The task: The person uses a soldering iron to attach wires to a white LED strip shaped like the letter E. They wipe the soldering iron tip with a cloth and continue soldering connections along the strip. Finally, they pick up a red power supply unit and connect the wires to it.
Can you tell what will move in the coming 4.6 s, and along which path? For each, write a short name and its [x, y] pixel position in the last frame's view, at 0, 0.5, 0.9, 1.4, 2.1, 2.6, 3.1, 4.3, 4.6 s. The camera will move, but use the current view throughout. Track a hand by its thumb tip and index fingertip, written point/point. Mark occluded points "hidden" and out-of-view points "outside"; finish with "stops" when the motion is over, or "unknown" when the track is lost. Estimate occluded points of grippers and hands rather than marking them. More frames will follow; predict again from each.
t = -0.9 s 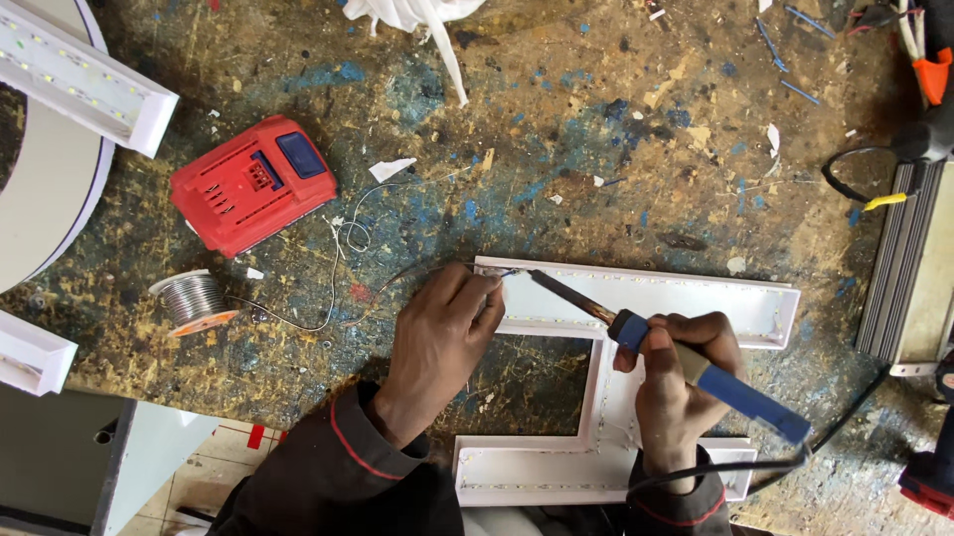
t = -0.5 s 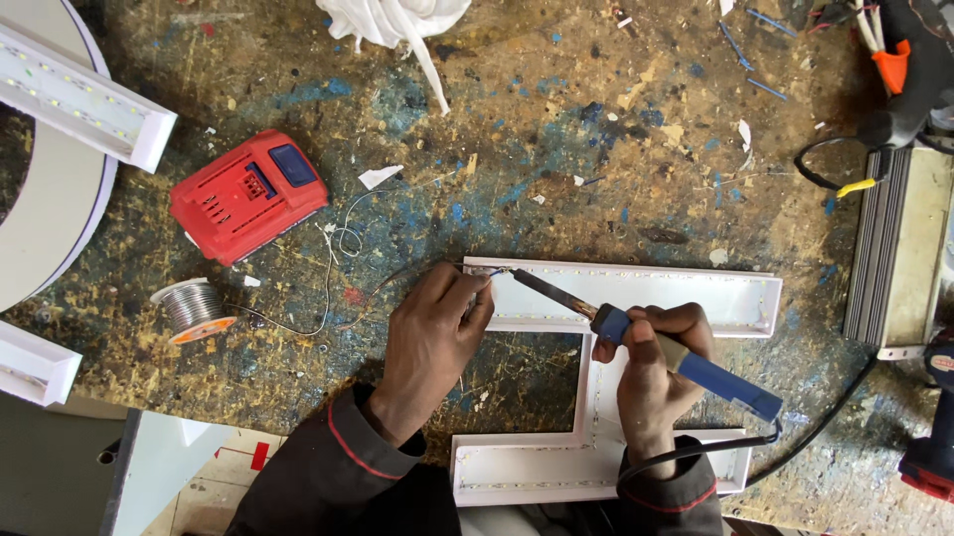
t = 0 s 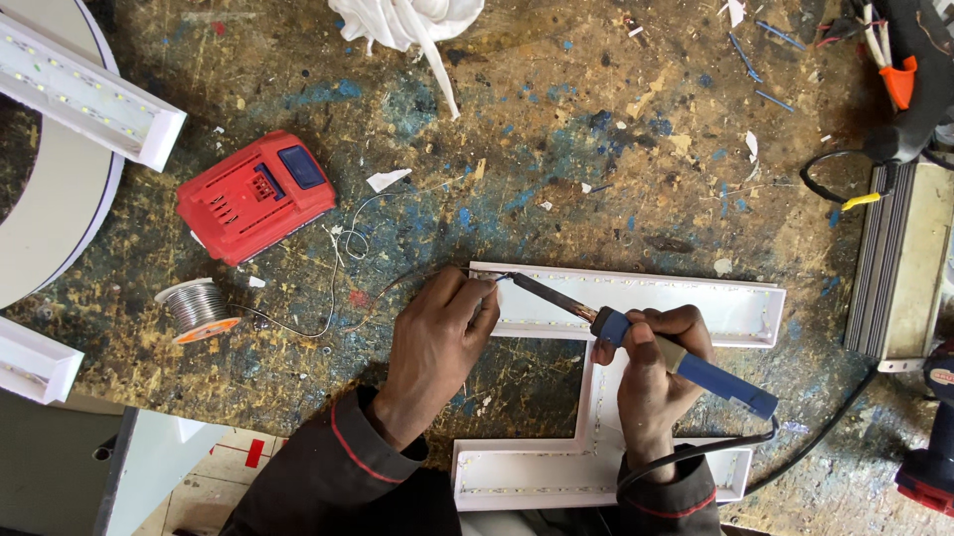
blue-handled soldering iron: [635, 337] [682, 369] [883, 440] [747, 427] [715, 468] [686, 500] [683, 497] [831, 479] [834, 338]
white cloth: [408, 24] [408, 24] [408, 24] [627, 274] [595, 301] [540, 254] [566, 274] [561, 361] [502, 67]
left hand: [492, 303]/[493, 291] [490, 304]/[493, 289] [372, 75]/[379, 63] [587, 280]/[590, 204] [578, 323]/[589, 281] [519, 261]/[533, 247] [532, 296]/[553, 275] [551, 412]/[546, 399] [491, 164]/[431, 39]
right hand: [638, 325]/[646, 337] [687, 350]/[680, 371] [898, 425]/[886, 451] [767, 437]/[769, 438] [735, 484]/[729, 466] [700, 516]/[697, 505] [687, 521]/[684, 507] [865, 474]/[828, 480] [781, 347]/[811, 345]

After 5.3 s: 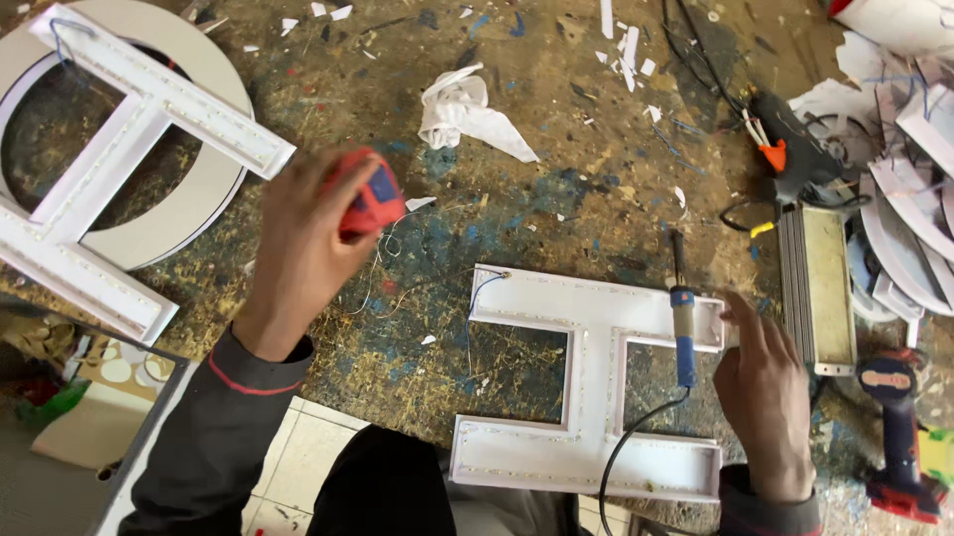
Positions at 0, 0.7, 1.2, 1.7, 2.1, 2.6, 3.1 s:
red battery pack: [359, 195] [457, 235] [443, 237] stops
thin blue wire: [470, 317] hidden hidden hidden [484, 297] [479, 288] [472, 279]
thin pale wire: hidden hidden [456, 288] [450, 270] [442, 264] stops
left hand: [377, 228]/[375, 163] [488, 223]/[432, 173] [450, 313]/[446, 284] [422, 267]/[436, 266] [416, 253]/[421, 242] [440, 239]/[439, 236] [438, 247]/[441, 242]
right hand: [749, 349]/[727, 290] [494, 334]/[466, 322] [463, 297]/[469, 289] [494, 273]/[496, 245] [457, 342]/[434, 342] [472, 298]/[476, 284] [472, 287]/[471, 286]

